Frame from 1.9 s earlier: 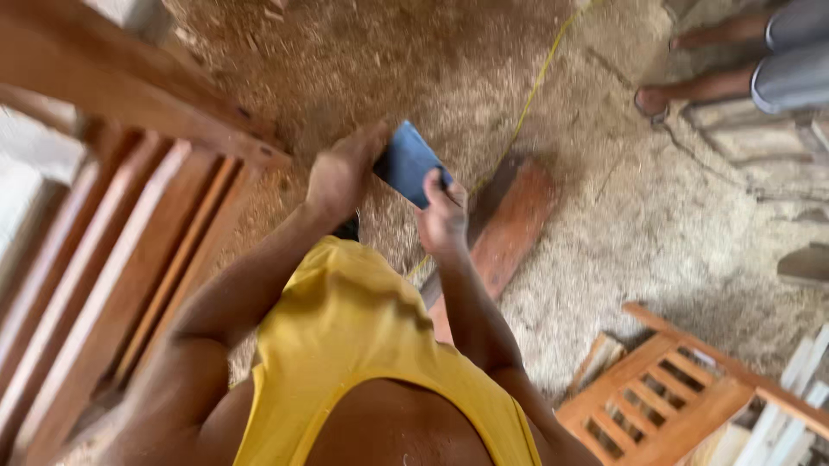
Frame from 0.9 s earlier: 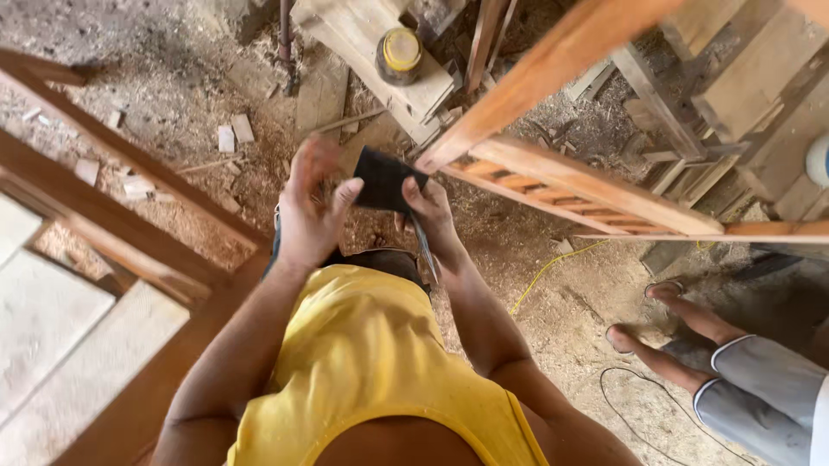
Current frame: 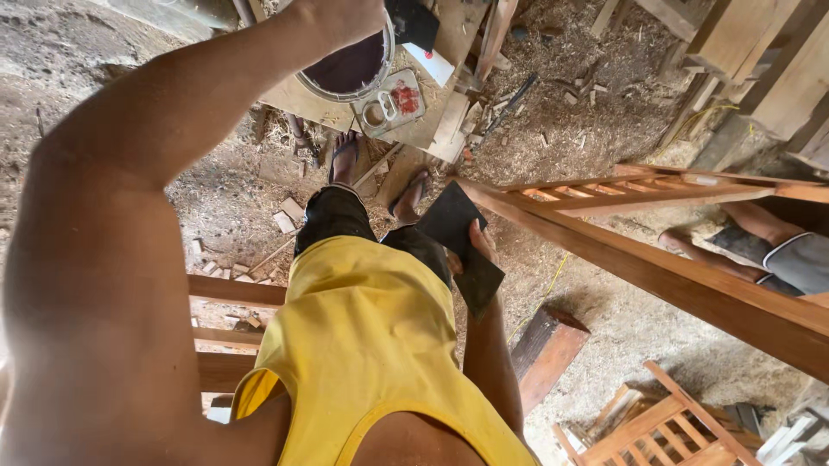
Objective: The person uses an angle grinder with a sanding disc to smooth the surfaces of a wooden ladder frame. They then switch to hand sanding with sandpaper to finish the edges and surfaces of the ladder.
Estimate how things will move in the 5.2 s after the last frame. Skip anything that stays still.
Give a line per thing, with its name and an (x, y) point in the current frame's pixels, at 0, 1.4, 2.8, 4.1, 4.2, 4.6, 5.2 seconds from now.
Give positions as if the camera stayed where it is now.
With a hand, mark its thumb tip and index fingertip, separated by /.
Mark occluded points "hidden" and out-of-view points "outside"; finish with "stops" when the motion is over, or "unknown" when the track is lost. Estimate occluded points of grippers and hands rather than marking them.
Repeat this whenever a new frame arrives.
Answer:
dark metal scraper blade (putty palette): (452, 217) (374, 82) (388, 83) (478, 118) (484, 131) (489, 171) (493, 186)
blue-black metal scraper blade (spreader): (478, 278) (425, 143) (437, 150) (487, 178) (486, 188) (403, 165) (401, 143)
wooden putty stirring stick: hidden (268, 99) (303, 94) hidden hidden hidden hidden
left hand: (315, 19)/(337, 8) (217, 125)/(208, 120) (231, 112)/(227, 112) (410, 189)/(408, 155) (450, 230)/(458, 181) (408, 177)/(402, 167) (394, 139)/(391, 129)
right hand: (480, 223)/(464, 214) (408, 69)/(394, 85) (425, 74)/(410, 90) (507, 133)/(486, 127) (506, 147)/(482, 143) (510, 182)/(499, 170) (521, 195)/(505, 183)

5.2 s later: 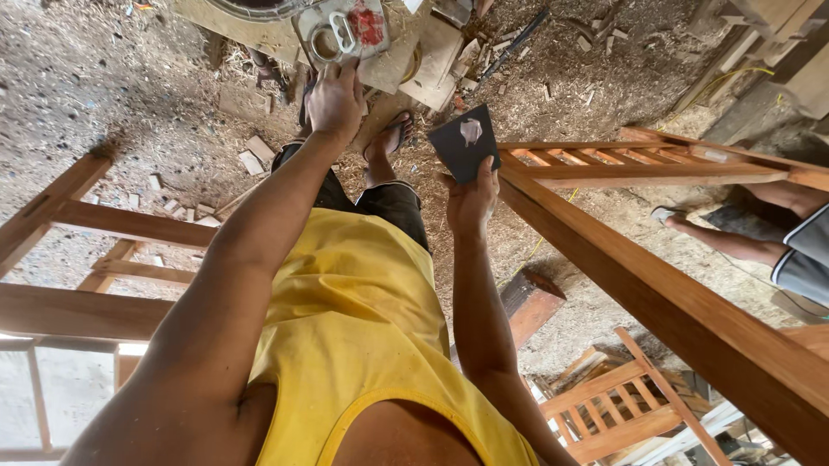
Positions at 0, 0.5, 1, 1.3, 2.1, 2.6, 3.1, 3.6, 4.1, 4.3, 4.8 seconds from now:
dark metal scraper blade (putty palette): (464, 144) (472, 160) (477, 162) (474, 166) (468, 280) (517, 359) (509, 432) outside outside outside outside
blue-black metal scraper blade (spreader): (358, 80) (362, 61) (363, 67) (384, 104) (485, 248) (536, 358) (550, 432) outside outside outside outside
left hand: (354, 74)/(352, 61) (365, 70)/(361, 50) (366, 67)/(361, 61) (388, 109)/(389, 91) (457, 272)/(479, 280) (515, 367)/(519, 369) (522, 436)/(525, 442) outside outside outside outside
right hand: (494, 158)/(479, 141) (504, 172)/(488, 156) (510, 172)/(492, 156) (512, 172)/(491, 157) (484, 296)/(478, 276) (520, 377)/(518, 358) (509, 446)/(510, 430) outside outside outside outside

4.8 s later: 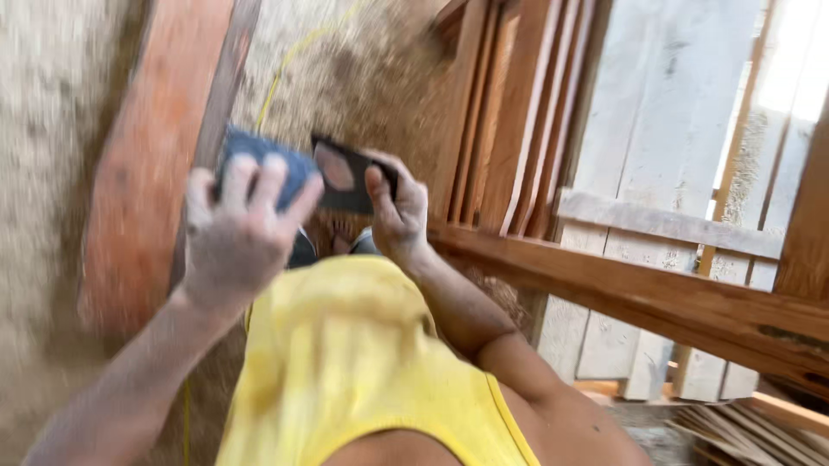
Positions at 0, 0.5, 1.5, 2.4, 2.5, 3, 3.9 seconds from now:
dark metal scraper blade (putty palette): (351, 176) outside outside outside outside outside outside
blue-black metal scraper blade (spreader): (268, 172) outside outside outside outside outside outside
left hand: (303, 206)/(323, 184) outside outside outside outside outside outside
right hand: (377, 165)/(369, 152) outside outside outside outside outside outside

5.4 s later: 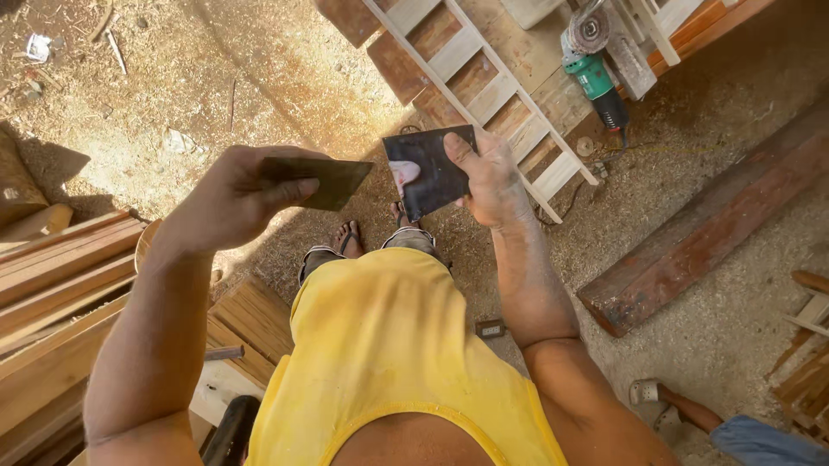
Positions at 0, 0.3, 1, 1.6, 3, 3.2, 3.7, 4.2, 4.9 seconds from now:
dark metal scraper blade (putty palette): (430, 168) (410, 169) (472, 174) (499, 149) (553, 241) (555, 241) (557, 240) (554, 242) (608, 193)
blue-black metal scraper blade (spreader): (320, 180) (365, 169) (413, 155) (491, 149) (524, 125) (525, 123) (523, 125) (511, 142) (583, 152)
left hand: (336, 176)/(355, 156) (344, 206)/(379, 171) (387, 196)/(435, 169) (470, 153)/(506, 151) (511, 147)/(539, 133) (512, 144)/(541, 130) (508, 145)/(535, 133) (501, 162)/(523, 151) (566, 162)/(587, 160)
right hand: (453, 130)/(433, 128) (426, 141)/(418, 143) (497, 157)/(483, 148) (526, 143)/(513, 146) (569, 250)/(564, 246) (572, 249)/(565, 247) (573, 249)/(567, 247) (571, 250)/(565, 249) (618, 193)/(604, 179)

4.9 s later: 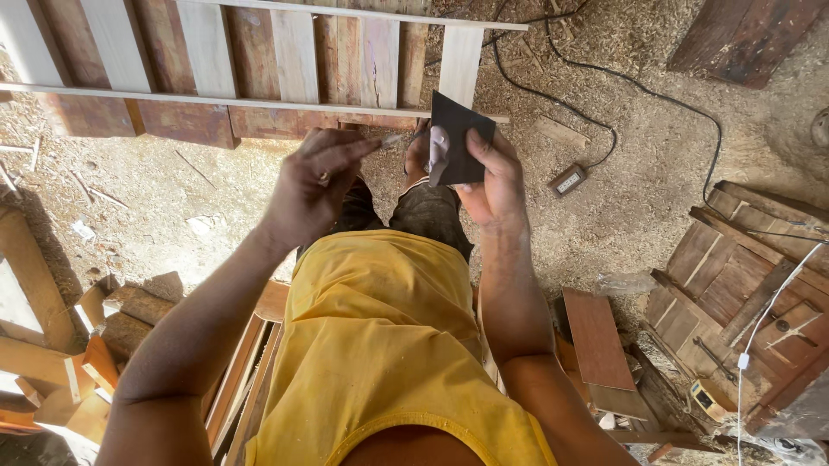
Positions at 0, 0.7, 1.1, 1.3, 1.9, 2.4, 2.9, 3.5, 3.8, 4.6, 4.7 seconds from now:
dark metal scraper blade (putty palette): (460, 140) (481, 110) (490, 124) (485, 123) (501, 169) (499, 170) (498, 174) (498, 175) (492, 172) (478, 139) (485, 135)
blue-black metal scraper blade (spreader): (369, 145) (430, 140) (376, 130) (401, 120) (357, 79) (356, 88) (354, 65) (348, 77) (363, 88) (436, 140) (409, 130)
left hand: (362, 175)/(377, 157) (397, 222)/(417, 181) (369, 168)/(400, 139) (392, 181)/(411, 159) (355, 98)/(375, 65) (361, 120)/(376, 89) (358, 95)/(376, 64) (349, 108)/(369, 85) (346, 67)/(379, 37) (403, 171)/(448, 152) (375, 166)/(427, 146)
right hand: (471, 132)/(444, 121) (494, 111)/(480, 99) (508, 124)/(491, 109) (502, 119)/(497, 115) (517, 166)/(516, 165) (516, 172)/(516, 173) (514, 174)/(514, 174) (512, 177)/(512, 178) (508, 176)/(507, 176) (495, 145)/(489, 131) (500, 139)/(492, 124)

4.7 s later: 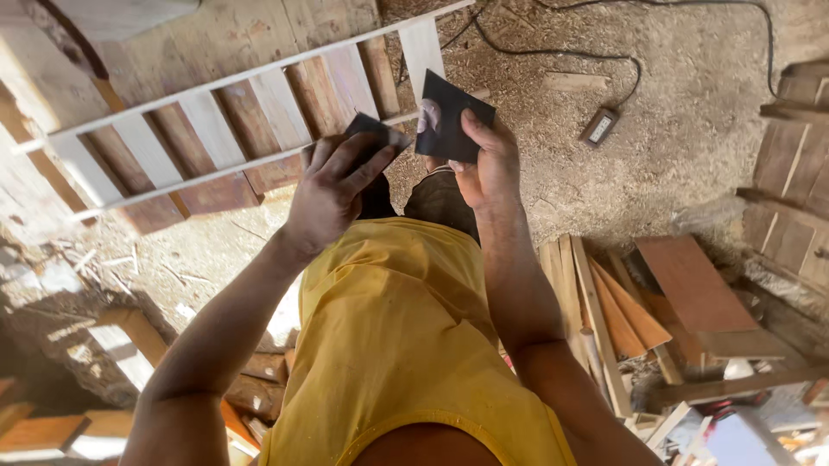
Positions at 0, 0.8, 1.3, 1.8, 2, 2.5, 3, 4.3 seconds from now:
dark metal scraper blade (putty palette): (453, 118) (446, 249) (410, 316) (404, 316) (404, 316) (406, 312) (411, 209) (460, 190)
blue-black metal scraper blade (spreader): (376, 138) (338, 87) (356, 98) (363, 99) (357, 89) (351, 61) (377, 197) (336, 47)
left hand: (359, 180)/(394, 147) (298, 100)/(333, 122) (327, 85)/(348, 111) (331, 87)/(348, 105) (318, 73)/(337, 92) (306, 39)/(332, 59) (330, 190)/(373, 221) (318, 78)/(345, 52)
right hand: (468, 116)/(458, 105) (454, 260)/(457, 257) (423, 327)/(425, 323) (415, 327)/(421, 322) (416, 326)/(422, 321) (417, 323)/(419, 318) (422, 223)/(414, 210) (476, 195)/(477, 191)

